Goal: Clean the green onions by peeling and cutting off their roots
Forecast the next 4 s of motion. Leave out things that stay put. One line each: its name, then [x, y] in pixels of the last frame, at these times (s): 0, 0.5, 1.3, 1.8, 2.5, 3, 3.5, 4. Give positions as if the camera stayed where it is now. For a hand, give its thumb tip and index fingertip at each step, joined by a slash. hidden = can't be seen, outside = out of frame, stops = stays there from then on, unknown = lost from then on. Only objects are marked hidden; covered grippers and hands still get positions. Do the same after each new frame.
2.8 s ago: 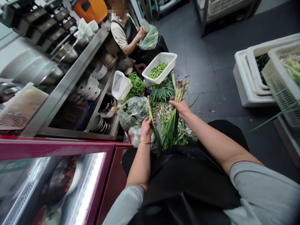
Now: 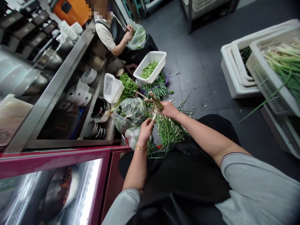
bunch of unpeeled green onions: [165, 117] [165, 116] [167, 118] [166, 118] [168, 114] [171, 115] [164, 120] [166, 117]
bunch of peeled green onions: [154, 124] [151, 121] [137, 128] [151, 127] [148, 127] [140, 126] [155, 126] [147, 127]

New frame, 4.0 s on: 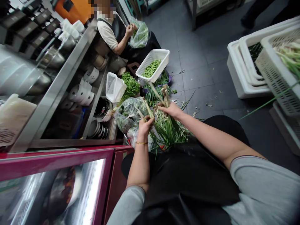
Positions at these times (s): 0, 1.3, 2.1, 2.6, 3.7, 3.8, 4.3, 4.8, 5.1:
bunch of unpeeled green onions: [171, 118] [173, 117] [169, 124] [180, 115] [170, 120] [170, 122] [173, 118] [180, 112] [170, 121]
bunch of peeled green onions: [150, 128] [149, 127] [153, 129] [143, 132] [148, 128] [155, 130] [150, 129] [142, 137] [154, 132]
left hand: [156, 118]/[154, 118] [152, 120]/[153, 119] [156, 121]/[155, 116] [144, 124]/[144, 123] [151, 117]/[151, 117] [160, 120]/[159, 119] [156, 122]/[156, 121] [144, 128]/[145, 127] [162, 123]/[163, 126]
right hand: [157, 110]/[158, 108] [160, 112]/[161, 109] [158, 120]/[161, 120] [174, 105]/[173, 104] [158, 110]/[157, 111] [157, 111]/[157, 111] [159, 116]/[164, 114] [165, 101]/[170, 101] [159, 112]/[161, 114]

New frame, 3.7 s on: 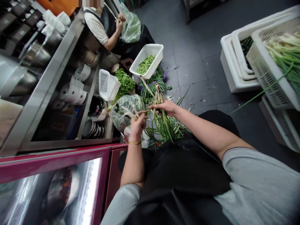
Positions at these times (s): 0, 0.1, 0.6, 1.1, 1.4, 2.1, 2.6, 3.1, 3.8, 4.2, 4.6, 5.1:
bunch of unpeeled green onions: [163, 117] [162, 118] [166, 115] [173, 109] [163, 118] [161, 124] [160, 121] [162, 118] [170, 108] [169, 109] [171, 108] [174, 105]
bunch of peeled green onions: [142, 125] [149, 127] [144, 126] [137, 134] [148, 129] [142, 125] [142, 124] [147, 125] [148, 128] [148, 126] [149, 127] [143, 128]
left hand: [144, 114]/[145, 114] [153, 116]/[153, 116] [149, 119]/[150, 117] [138, 125]/[139, 124] [156, 120]/[157, 122] [145, 111]/[144, 111] [144, 110]/[145, 109] [150, 115]/[149, 117] [154, 120]/[155, 124] [155, 117]/[156, 118] [155, 118]/[157, 120] [148, 122]/[151, 123]
right hand: [150, 107]/[150, 108] [149, 108]/[150, 108] [152, 112]/[157, 111] [157, 98]/[163, 97] [152, 109]/[155, 111] [147, 117]/[150, 119] [147, 118]/[152, 118] [148, 115]/[151, 113] [155, 96]/[159, 97] [154, 98]/[156, 100] [157, 96]/[160, 100] [159, 97]/[163, 90]

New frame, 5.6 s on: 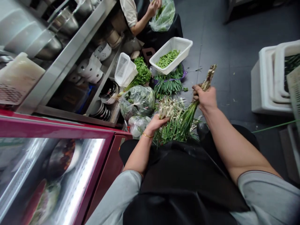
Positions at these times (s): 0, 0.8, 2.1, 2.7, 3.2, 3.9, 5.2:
bunch of unpeeled green onions: [194, 105] [180, 117] [195, 111] [177, 119] [187, 120] [201, 119] [177, 122]
bunch of peeled green onions: [160, 124] [167, 120] hidden [157, 119] [154, 118] [159, 118] [158, 118]
left hand: [171, 118]/[168, 121] [180, 115]/[176, 113] unknown
right hand: [190, 86]/[189, 90] [173, 99]/[170, 101] [177, 106]/[179, 106] [164, 113]/[167, 112] [174, 117]/[175, 116] [187, 115]/[191, 116] [165, 118]/[168, 120]

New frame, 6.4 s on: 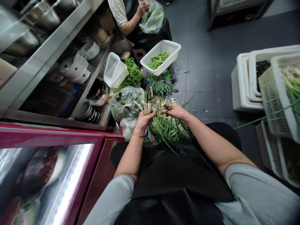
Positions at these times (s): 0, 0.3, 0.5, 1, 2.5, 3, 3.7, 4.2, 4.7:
bunch of unpeeled green onions: [174, 116] [172, 117] [184, 109] [191, 109] [169, 111] [167, 119] [171, 118] [199, 98] [206, 96]
bunch of peeled green onions: [150, 122] [151, 122] [149, 125] [143, 127] [158, 119] [152, 122] [153, 120] [147, 128] [143, 130]
left hand: [157, 112]/[156, 112] [158, 115]/[156, 111] [157, 119]/[156, 116] [150, 122]/[149, 120] [166, 112]/[163, 112] [158, 111]/[156, 112] [160, 109]/[157, 110] [154, 124]/[153, 121] [148, 127]/[147, 125]
right hand: [161, 113]/[164, 114] [159, 115]/[164, 117] [170, 101]/[172, 104] [179, 93]/[181, 95] [163, 100]/[166, 103] [157, 114]/[159, 114] [161, 115]/[168, 116] [191, 86]/[192, 90] [212, 74]/[212, 80]

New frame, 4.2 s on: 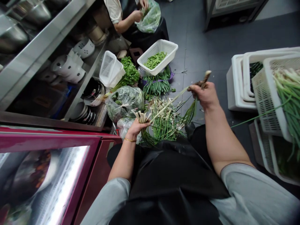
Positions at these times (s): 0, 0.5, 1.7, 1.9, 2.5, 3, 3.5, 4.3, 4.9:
bunch of unpeeled green onions: [196, 99] [203, 96] [169, 108] [169, 108] [159, 106] hidden hidden hidden hidden
bunch of peeled green onions: [144, 128] [141, 131] [136, 126] [152, 126] [147, 120] [141, 124] [148, 122] [149, 125] [146, 126]
left hand: [151, 124]/[150, 122] [146, 128]/[145, 126] [142, 117]/[141, 117] [161, 122]/[160, 119] [154, 114]/[152, 115] [147, 119]/[145, 119] [156, 114]/[155, 112] [156, 120]/[154, 118] [150, 122]/[149, 119]
right hand: [189, 87]/[189, 90] [209, 74]/[209, 81] [165, 95]/[168, 106] [165, 94]/[168, 105] [162, 107]/[163, 110] [193, 78]/[188, 82] [156, 109]/[159, 110] [179, 90]/[181, 96] [174, 93]/[175, 94]

